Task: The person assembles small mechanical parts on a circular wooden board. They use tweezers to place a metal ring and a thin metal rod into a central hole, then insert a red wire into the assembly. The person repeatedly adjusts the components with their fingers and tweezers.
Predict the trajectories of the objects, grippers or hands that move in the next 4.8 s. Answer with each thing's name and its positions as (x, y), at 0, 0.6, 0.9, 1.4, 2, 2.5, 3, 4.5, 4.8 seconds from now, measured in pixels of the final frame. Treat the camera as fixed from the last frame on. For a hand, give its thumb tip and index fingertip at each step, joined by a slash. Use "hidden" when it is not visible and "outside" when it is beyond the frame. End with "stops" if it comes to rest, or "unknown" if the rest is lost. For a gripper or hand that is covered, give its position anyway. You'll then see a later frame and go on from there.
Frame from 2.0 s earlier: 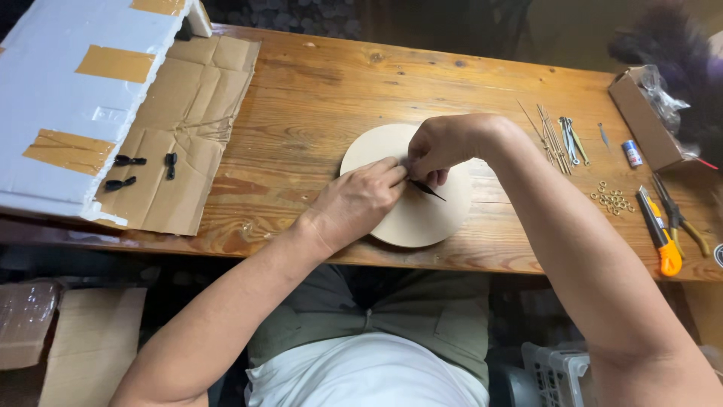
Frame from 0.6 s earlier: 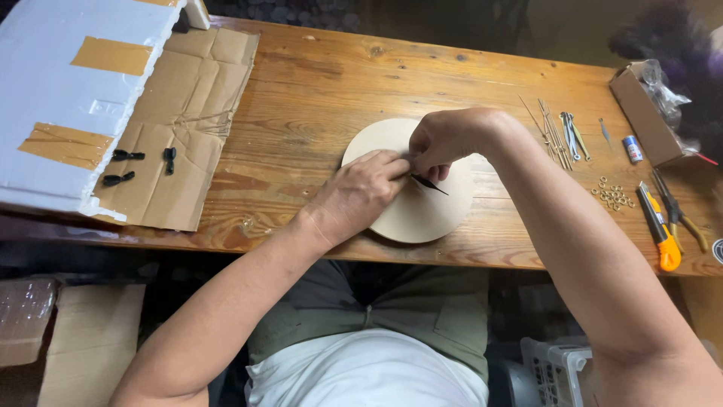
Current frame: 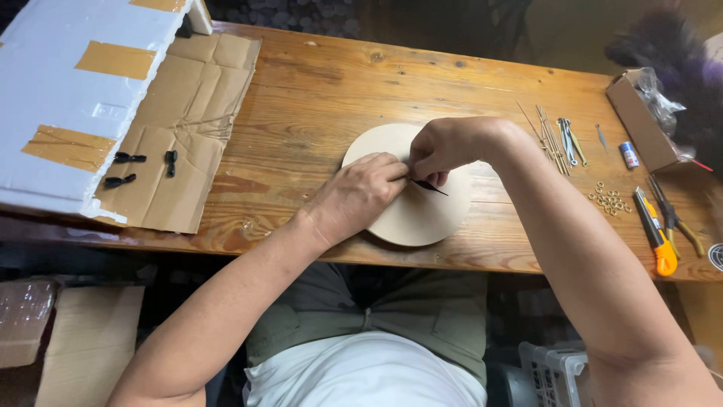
black pointed clock hand: (427, 185) (427, 187) (425, 189) (425, 189) (424, 189) (424, 190) (411, 188) (397, 189) (397, 189)
left hand: (398, 178)/(397, 191) (397, 178)/(396, 191) (399, 179)/(401, 190) (397, 179)/(401, 189) (390, 180)/(401, 187) (395, 182)/(399, 188) (399, 181)/(405, 176) (404, 167)/(400, 168) (404, 168)/(402, 168)

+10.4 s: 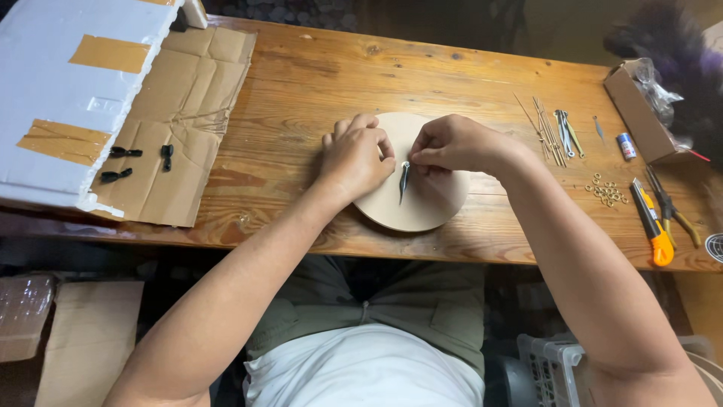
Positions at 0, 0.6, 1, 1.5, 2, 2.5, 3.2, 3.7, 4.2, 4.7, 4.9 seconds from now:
round wooden board: (406, 172) (408, 170) (410, 170) (410, 170) (410, 168) (409, 170) (410, 172) (409, 170) (423, 161) (426, 171) (424, 176)
black pointed clock hand: (403, 182) (407, 179) (406, 181) (399, 184) (402, 182) (404, 183) (407, 179) (446, 171) stops
left hand: (391, 163)/(388, 162) (403, 159)/(374, 122) (407, 160)/(376, 120) (409, 161)/(376, 119) (408, 162)/(375, 113) (405, 163)/(375, 114) (401, 161)/(371, 124) (397, 225)/(367, 140) (422, 206)/(381, 148) (435, 224)/(387, 175) (433, 233)/(388, 184)
right hand: (414, 162)/(415, 162) (419, 161)/(419, 159) (419, 163)/(422, 160) (418, 165)/(421, 163) (415, 165)/(420, 161) (416, 166)/(419, 162) (421, 157)/(420, 156) (456, 167)/(458, 144) (477, 139)/(461, 132) (484, 131)/(458, 131) (474, 140)/(453, 134)

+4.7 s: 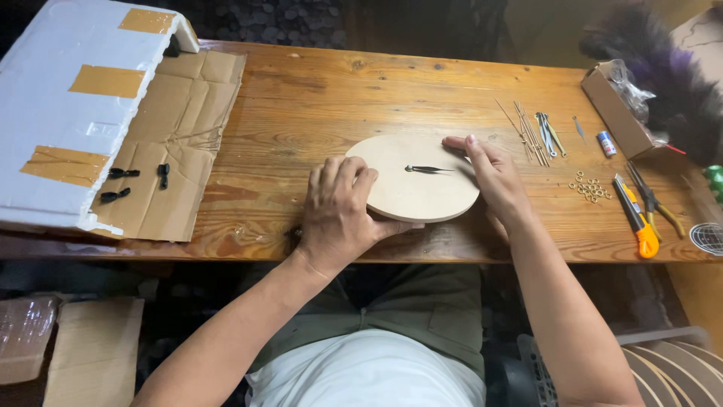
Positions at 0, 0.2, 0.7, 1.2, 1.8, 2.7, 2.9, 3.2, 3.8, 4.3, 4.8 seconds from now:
black pointed clock hand: (426, 170) (426, 170) (426, 170) (426, 170) (426, 183) (414, 183) (413, 184) stops
left hand: (422, 227)/(374, 182) (420, 235)/(375, 191) (414, 251)/(376, 195) (403, 180)/(379, 136) stops
right hand: (464, 137)/(441, 138) (456, 145)/(437, 140) (449, 159)/(438, 147) (441, 171)/(438, 142) (423, 180)/(433, 143) (415, 180)/(428, 144) stops

